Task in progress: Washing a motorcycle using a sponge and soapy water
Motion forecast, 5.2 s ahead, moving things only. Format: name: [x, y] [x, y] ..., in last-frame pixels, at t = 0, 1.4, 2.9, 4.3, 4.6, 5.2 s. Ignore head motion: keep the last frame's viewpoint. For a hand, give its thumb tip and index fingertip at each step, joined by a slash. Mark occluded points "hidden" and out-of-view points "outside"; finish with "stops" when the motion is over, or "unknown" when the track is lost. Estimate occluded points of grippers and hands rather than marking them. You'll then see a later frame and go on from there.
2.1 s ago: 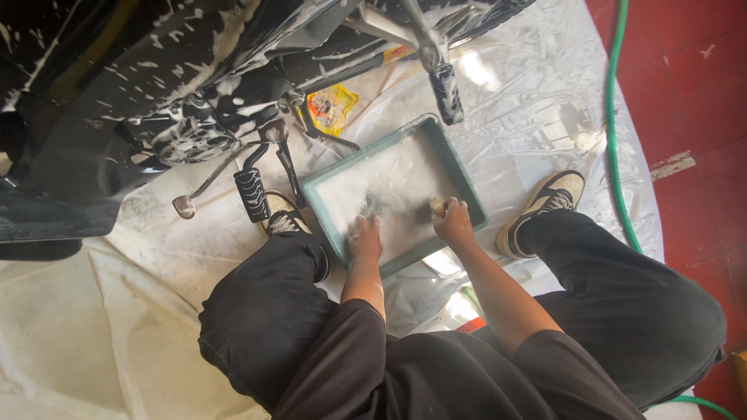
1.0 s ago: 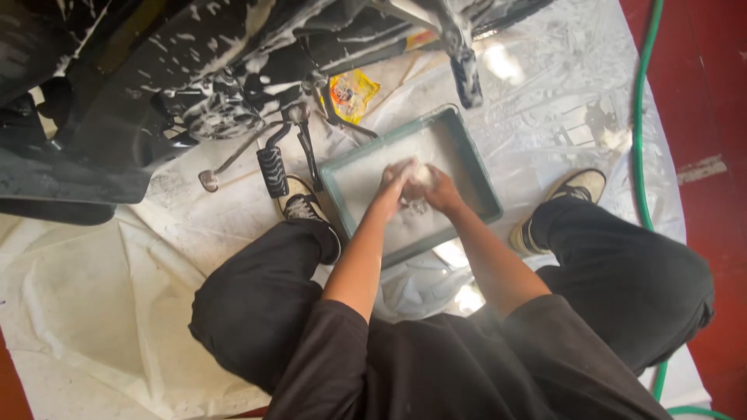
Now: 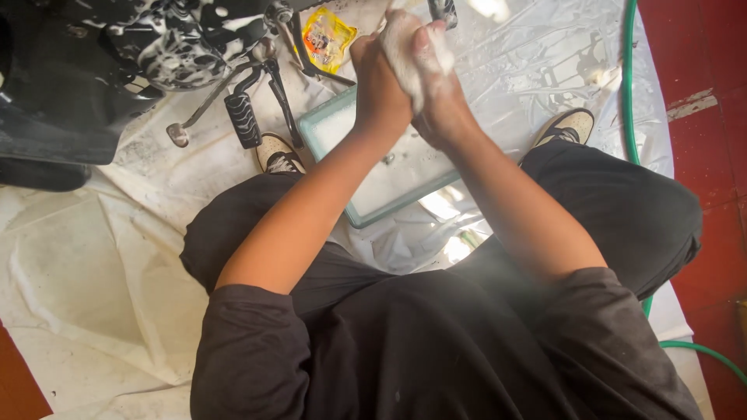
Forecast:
yellow sponge: [407, 52] hidden [433, 153] [491, 8] outside outside
left hand: [425, 55]/[416, 30] [420, 64]/[425, 26] [382, 201]/[383, 171] outside outside outside
right hand: [426, 38]/[397, 26] [427, 41]/[413, 63] [429, 163]/[429, 153] [496, 11]/outside unknown

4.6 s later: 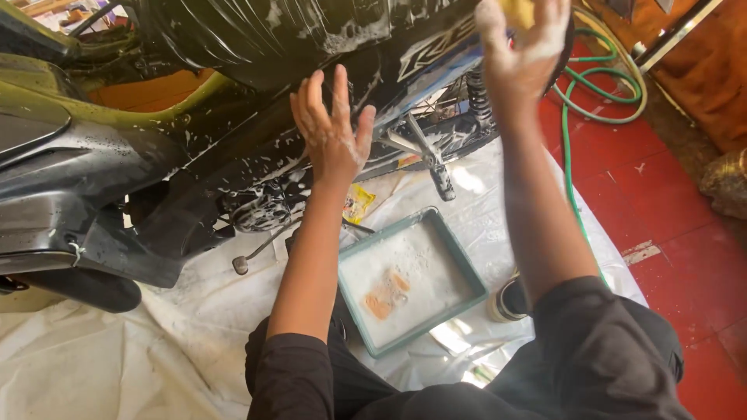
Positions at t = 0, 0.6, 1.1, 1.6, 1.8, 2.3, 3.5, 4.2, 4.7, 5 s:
yellow sponge: [518, 14] [384, 55] [387, 48] [440, 58] [394, 123] [415, 120] [320, 178] [333, 173] [319, 233] [313, 227]
left hand: [373, 105]/[343, 70] [372, 107]/[340, 69] [370, 116]/[328, 86] [369, 125]/[324, 92] [366, 128]/[324, 93] [368, 136]/[325, 104] [316, 231]/[310, 225] [297, 228]/[305, 238] [301, 240]/[303, 239] [290, 242]/[290, 238]
right hand: [484, 10]/outside [380, 59]/[380, 54] [372, 69]/[372, 70] [426, 74]/[428, 70] [397, 118]/[408, 110] [404, 134]/[413, 122] [326, 190]/[319, 192] [332, 192]/[331, 179] [320, 240]/[317, 237] [319, 231]/[313, 226]

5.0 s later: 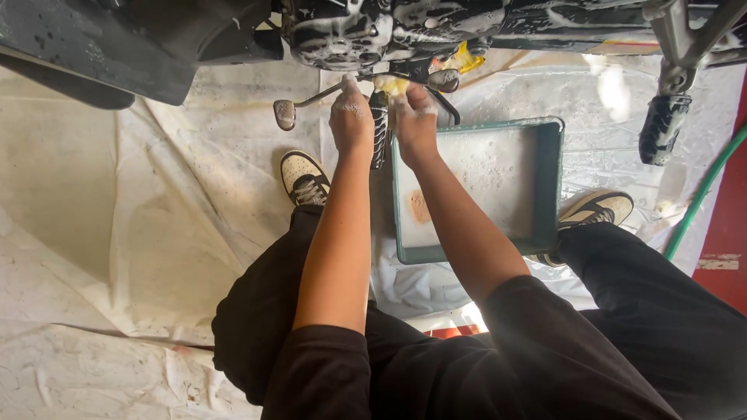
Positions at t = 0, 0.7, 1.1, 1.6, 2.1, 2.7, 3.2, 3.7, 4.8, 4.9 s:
yellow sponge: [392, 86] [387, 99] [395, 92] [396, 95] [388, 101] [377, 110] [364, 136] [380, 127] [391, 145] [390, 132]
left hand: [353, 91]/[353, 85] [344, 82]/[357, 95] [346, 80]/[357, 92] [345, 80]/[356, 96] [343, 82]/[358, 96] [331, 95]/[357, 87] [320, 86]/[374, 77] [331, 86]/[382, 75] [364, 82]/[377, 85] [366, 87]/[376, 80]
right hand: [397, 95]/[393, 84] [392, 107]/[392, 91] [397, 97]/[397, 83] [399, 114]/[396, 107] [399, 103]/[395, 94] [387, 126]/[375, 113] [368, 139]/[368, 121] [393, 140]/[385, 126] [399, 152]/[397, 140] [397, 143]/[389, 131]

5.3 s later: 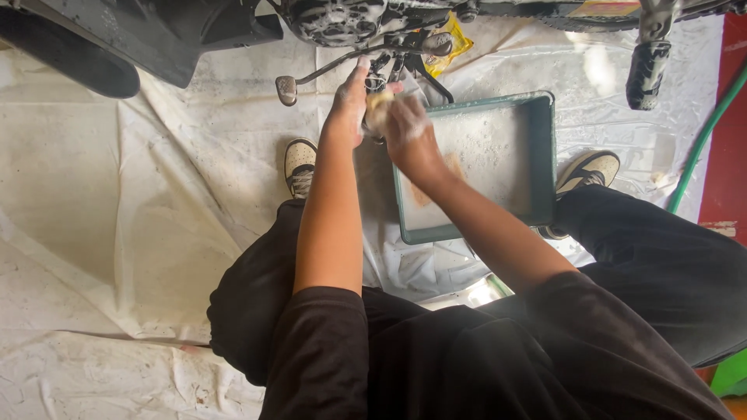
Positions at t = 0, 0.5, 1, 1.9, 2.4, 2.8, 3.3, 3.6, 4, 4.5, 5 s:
yellow sponge: [379, 108] [374, 79] [380, 67] [393, 71] [403, 111] [423, 139] [427, 145] [425, 145] [431, 141] [434, 134] [413, 132]
left hand: [360, 61]/[371, 71] [369, 65]/[385, 84] [358, 64]/[385, 67] [361, 54]/[369, 64] [386, 65]/[360, 75] [364, 95]/[360, 87] [379, 101]/[362, 91] [383, 100]/[375, 97] [383, 89]/[376, 93] [390, 71]/[374, 96] [344, 77]/[364, 89]
right hand: [383, 116]/[382, 109] [378, 89]/[369, 81] [382, 74]/[383, 61] [397, 90]/[394, 75] [406, 116]/[400, 97] [428, 148]/[425, 133] [430, 148]/[428, 138] [431, 151]/[426, 139] [434, 144]/[432, 133] [439, 141]/[447, 117] [418, 146]/[422, 117]

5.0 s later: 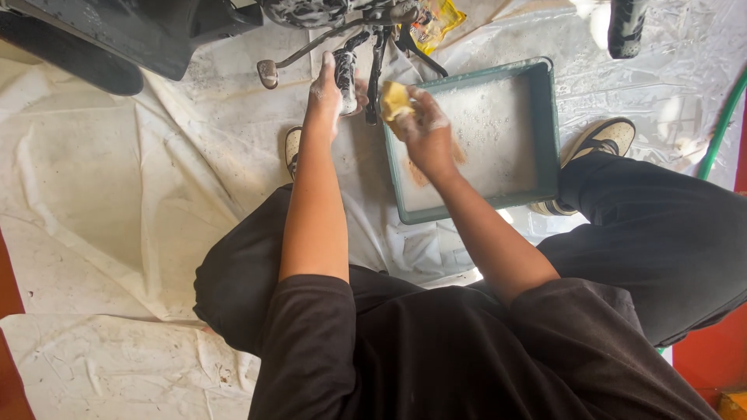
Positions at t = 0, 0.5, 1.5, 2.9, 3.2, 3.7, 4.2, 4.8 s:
yellow sponge: [397, 106] [344, 89] [335, 32] [408, 112] [425, 140] [451, 158] [443, 156] [440, 164]
left hand: [326, 56]/[350, 69] [338, 45]/[355, 51] [335, 40]/[353, 42] [312, 79]/[342, 83] [405, 153]/[404, 156] [408, 184]/[415, 174] [393, 187]/[404, 174] [395, 183]/[401, 178]
right hand: [404, 121]/[405, 91] [371, 106]/[370, 95] [365, 63]/[363, 48] [413, 117]/[412, 102] [422, 157]/[426, 140] [440, 188]/[445, 170] [435, 191]/[435, 168] [432, 194]/[429, 175]

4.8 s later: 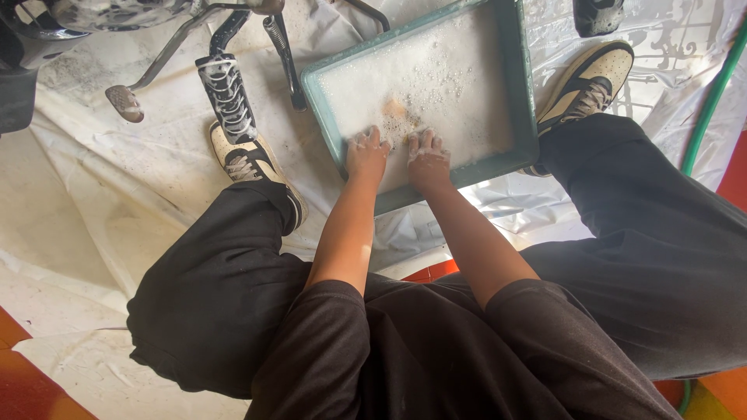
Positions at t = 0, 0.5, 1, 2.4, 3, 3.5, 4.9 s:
yellow sponge: [414, 136] [426, 135] [434, 174] stops
flat orange-tan sponge: [396, 113] [396, 113] [399, 106] [431, 76] [432, 88] [447, 73] [470, 71]
left hand: [378, 153]/[385, 144] [378, 148]/[380, 145] [394, 112]/[398, 107] [383, 124]/[394, 69] [427, 120]/[447, 81] [425, 116]/[397, 126] [416, 112]/[391, 33]
right hand: [420, 160]/[414, 136] [432, 150]/[435, 129] [435, 118]/[420, 84] [435, 152]/[496, 14] [404, 131]/[427, 82] [454, 59]/[450, 47] [466, 84]/[457, 34]

